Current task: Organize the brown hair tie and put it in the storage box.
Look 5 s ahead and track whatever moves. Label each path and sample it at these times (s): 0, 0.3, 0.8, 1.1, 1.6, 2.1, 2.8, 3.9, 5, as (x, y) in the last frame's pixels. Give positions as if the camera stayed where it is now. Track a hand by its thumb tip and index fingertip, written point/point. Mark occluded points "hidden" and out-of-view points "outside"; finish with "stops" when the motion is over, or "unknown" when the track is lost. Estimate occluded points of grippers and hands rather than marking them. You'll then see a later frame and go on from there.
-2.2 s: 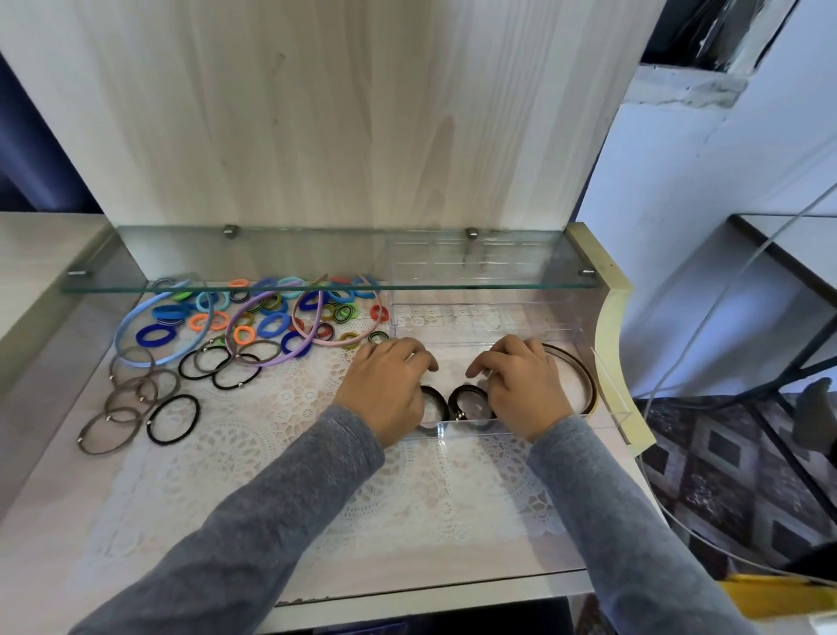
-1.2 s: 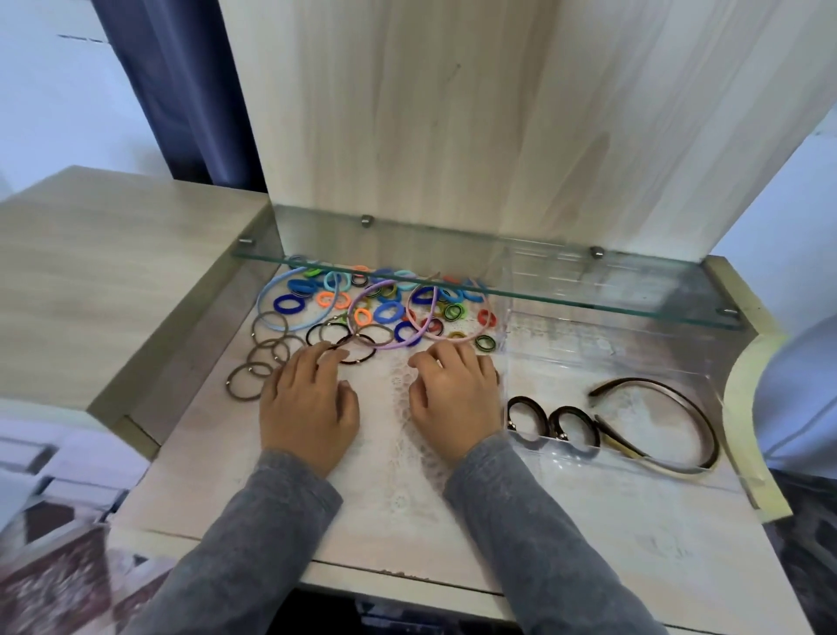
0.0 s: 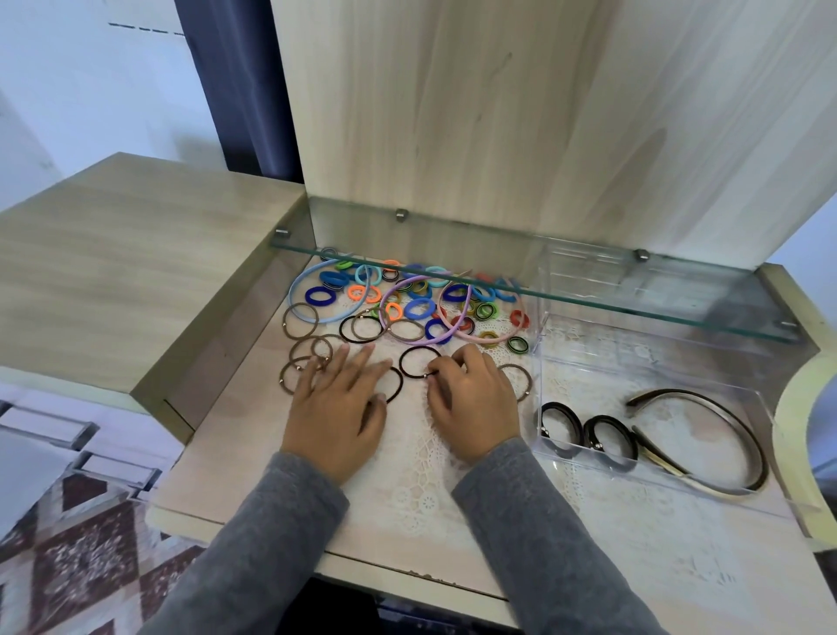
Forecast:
black hair tie with bead: (385, 384) (382, 384) (389, 390) (379, 394) (399, 367) (401, 388) stops
black hair tie with bead: (420, 361) (421, 362) (430, 360) (435, 357) (437, 351) (412, 364) (397, 386) stops
brown hair tie with bead: (514, 382) (514, 382) (514, 382) (514, 382) (514, 382) (514, 382) (514, 382) (459, 375) (451, 366)
brown hair tie with bead: (310, 355) (310, 355) (310, 355) (310, 355) (310, 355) (310, 355) (310, 355) (320, 358) (397, 376)
left hand: (380, 393)/(388, 362) (361, 387)/(351, 378) (360, 391)/(349, 391) (352, 377)/(348, 378) (369, 376)/(378, 371) (377, 394)/(384, 387) (301, 364)/(306, 353) (288, 371)/(308, 366) (381, 386)/(383, 385)
right hand: (436, 378)/(440, 372) (441, 382)/(441, 371) (445, 375)/(445, 373) (448, 370)/(447, 369) (452, 365)/(448, 362) (430, 375)/(428, 373) (418, 392)/(419, 378) (475, 405)/(466, 374) (465, 388)/(466, 381)

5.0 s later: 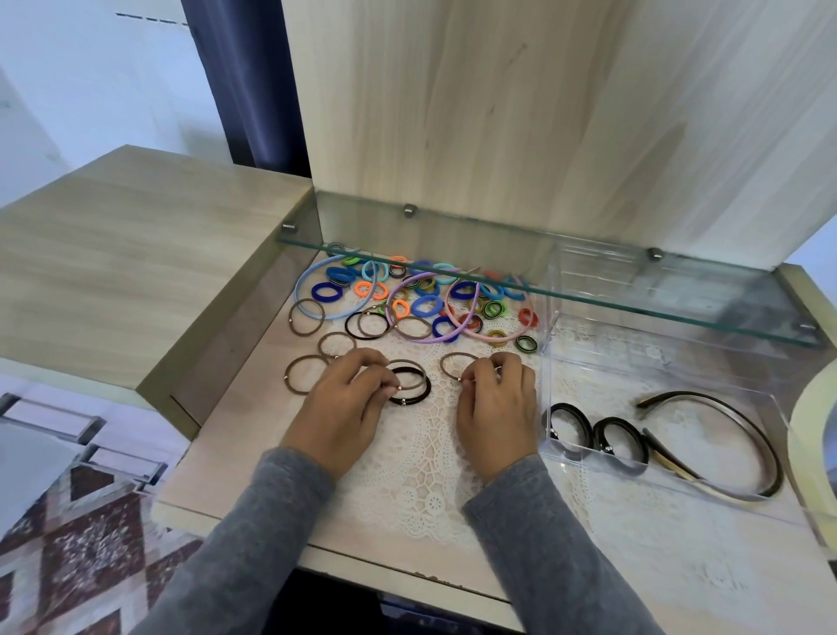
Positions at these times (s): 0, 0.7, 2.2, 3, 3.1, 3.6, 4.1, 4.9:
brown hair tie with bead: (459, 365) (415, 368) hidden hidden hidden hidden hidden hidden
brown hair tie with bead: (306, 374) (308, 375) (408, 372) hidden hidden hidden hidden hidden
bunch of brown and black hair ties: hidden hidden (407, 381) (403, 383) (403, 384) (415, 370) (447, 342) (433, 363)
left hand: (388, 384)/(390, 384) (280, 386)/(299, 366) (387, 374)/(398, 365) (365, 364)/(361, 321) (367, 364)/(363, 323) (370, 364)/(384, 346) (419, 345)/(436, 348) (412, 344)/(442, 337)
right hand: (473, 388)/(474, 380) (433, 374)/(434, 371) (443, 379)/(444, 364) (420, 406)/(425, 392) (420, 405)/(423, 393) (432, 378)/(434, 378) (448, 362)/(454, 358) (434, 383)/(438, 375)

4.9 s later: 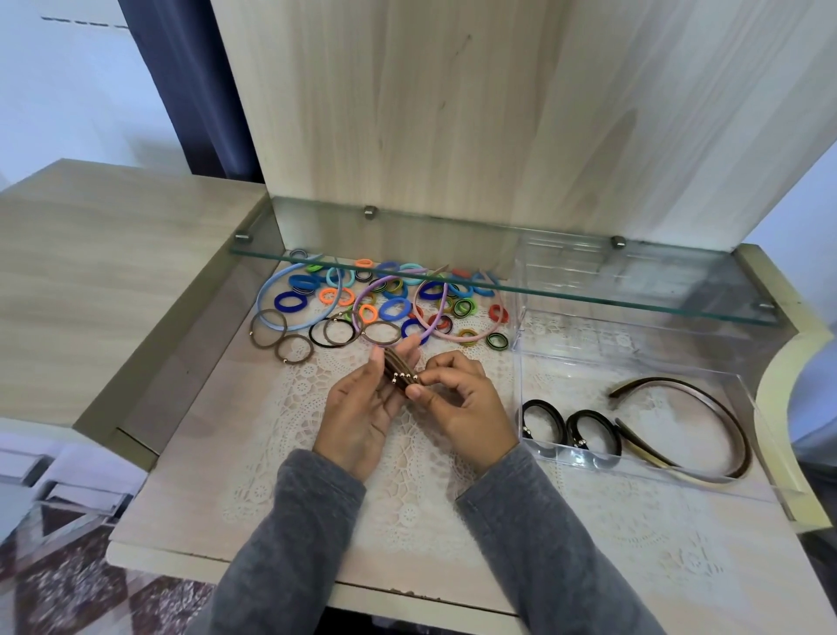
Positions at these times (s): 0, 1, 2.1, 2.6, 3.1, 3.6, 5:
bunch of brown and black hair ties: (400, 369) (401, 376) (443, 371) (534, 377) (547, 374) (534, 374) (533, 376)
left hand: (376, 351)/(408, 342) (400, 362)/(423, 351) (443, 353)/(422, 368) (541, 351)/(527, 375) (539, 352)/(502, 325) (527, 363)/(482, 308) (532, 369)/(482, 295)
right hand: (403, 389)/(406, 381) (404, 382)/(402, 378) (460, 382)/(456, 376) (561, 396)/(562, 404) (580, 407)/(570, 398) (569, 408)/(553, 398) (597, 379)/(543, 381)

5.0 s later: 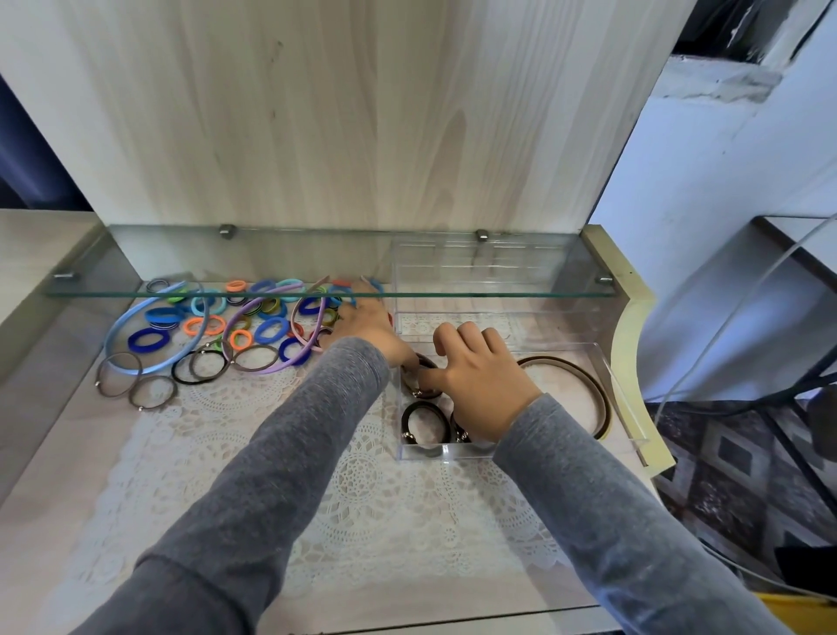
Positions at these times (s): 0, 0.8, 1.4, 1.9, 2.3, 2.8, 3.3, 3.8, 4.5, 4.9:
brown hair tie with bead: (153, 391) (153, 391) (153, 391) (153, 391) (153, 391) (153, 391) (153, 391) (153, 391) (187, 401) (248, 414)
brown hair tie with bead: (255, 356) (255, 356) (255, 356) (255, 356) (255, 356) (255, 356) (255, 356) (255, 356) (273, 350) (277, 355)
left hand: (416, 370)/(363, 302) (403, 362)/(410, 359) (407, 356)/(412, 353) (411, 362)/(413, 360) (411, 367)/(411, 361) (348, 378)/(348, 350) (229, 409)/(214, 393) (135, 423)/(130, 411) (180, 419)/(180, 417) (241, 429)/(247, 429)
right hand: (461, 372)/(422, 380) (466, 376)/(454, 376) (462, 374)/(446, 375) (459, 372)/(445, 368) (461, 371)/(448, 365) (466, 368)/(457, 354) (308, 382)/(309, 372) (252, 377)/(265, 359) (280, 369)/(280, 364) (288, 379)/(283, 374)

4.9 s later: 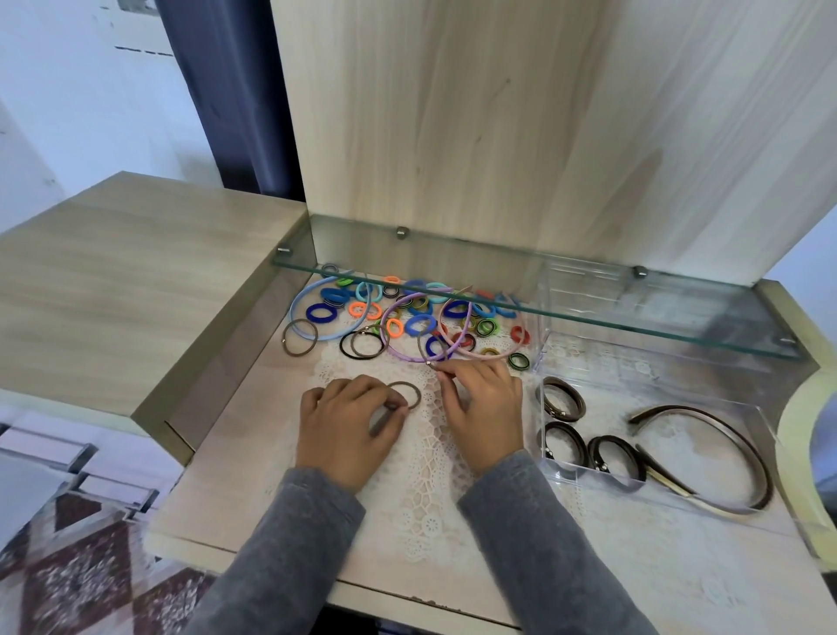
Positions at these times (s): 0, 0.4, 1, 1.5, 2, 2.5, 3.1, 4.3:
brown hair tie with bead: (402, 395) (398, 394) (399, 393) (384, 398) (368, 401) hidden hidden hidden
brown hair tie with bead: (434, 348) (399, 381) (399, 391) (384, 396) (368, 398) hidden hidden hidden
brown hair tie with bead: (299, 336) (299, 336) (306, 340) (313, 354) (340, 351) (371, 393) (372, 395) hidden
brown hair tie with bead: (366, 343) (366, 343) (366, 343) (366, 343) (366, 343) (366, 343) (375, 338) (369, 392)
left hand: (400, 407)/(399, 408) (312, 362)/(302, 353) (292, 351)/(287, 353) (288, 349)/(284, 355) (319, 349)/(320, 344) (356, 393)/(361, 390) (356, 410)/(361, 407) (347, 331)/(349, 323)
right hand: (444, 372)/(437, 367) (426, 400)/(419, 394) (429, 406)/(418, 397) (410, 406)/(400, 402) (400, 353)/(396, 347) (384, 323)/(398, 314) (397, 319)/(394, 317) (400, 392)/(388, 384)

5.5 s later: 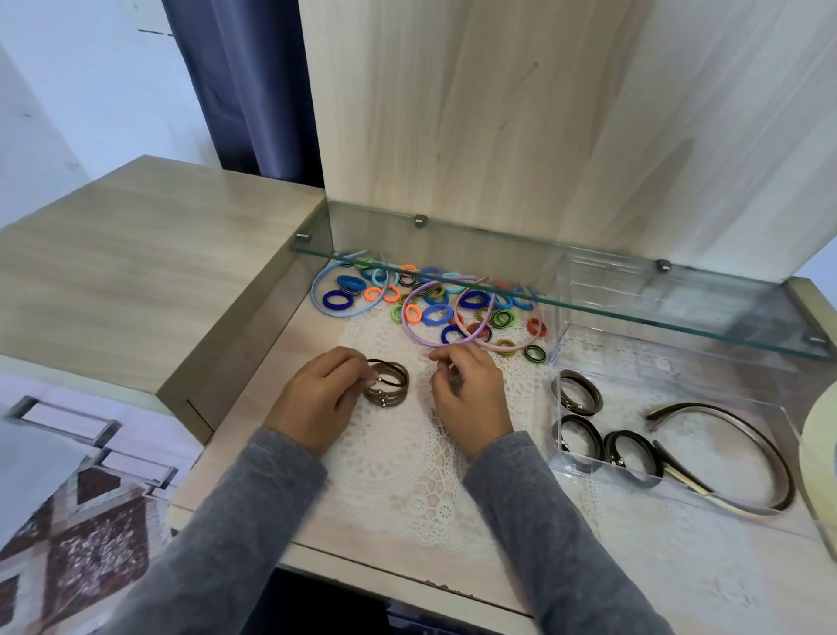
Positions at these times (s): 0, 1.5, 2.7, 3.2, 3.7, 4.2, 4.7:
bunch of brown and black hair ties: (386, 385) (384, 390) (483, 357) (481, 356) (477, 360) (469, 362) (480, 359)
left hand: (363, 372)/(364, 377) (344, 362)/(337, 326) (443, 351)/(451, 346) (450, 352)/(467, 349) (457, 351)/(483, 353) (456, 360)/(467, 351) (468, 359)/(482, 354)
right hand: (441, 365)/(428, 356) (395, 409)/(397, 396) (476, 371)/(478, 371) (476, 371)/(475, 369) (467, 376)/(467, 371) (470, 375)/(469, 373) (477, 369)/(479, 369)

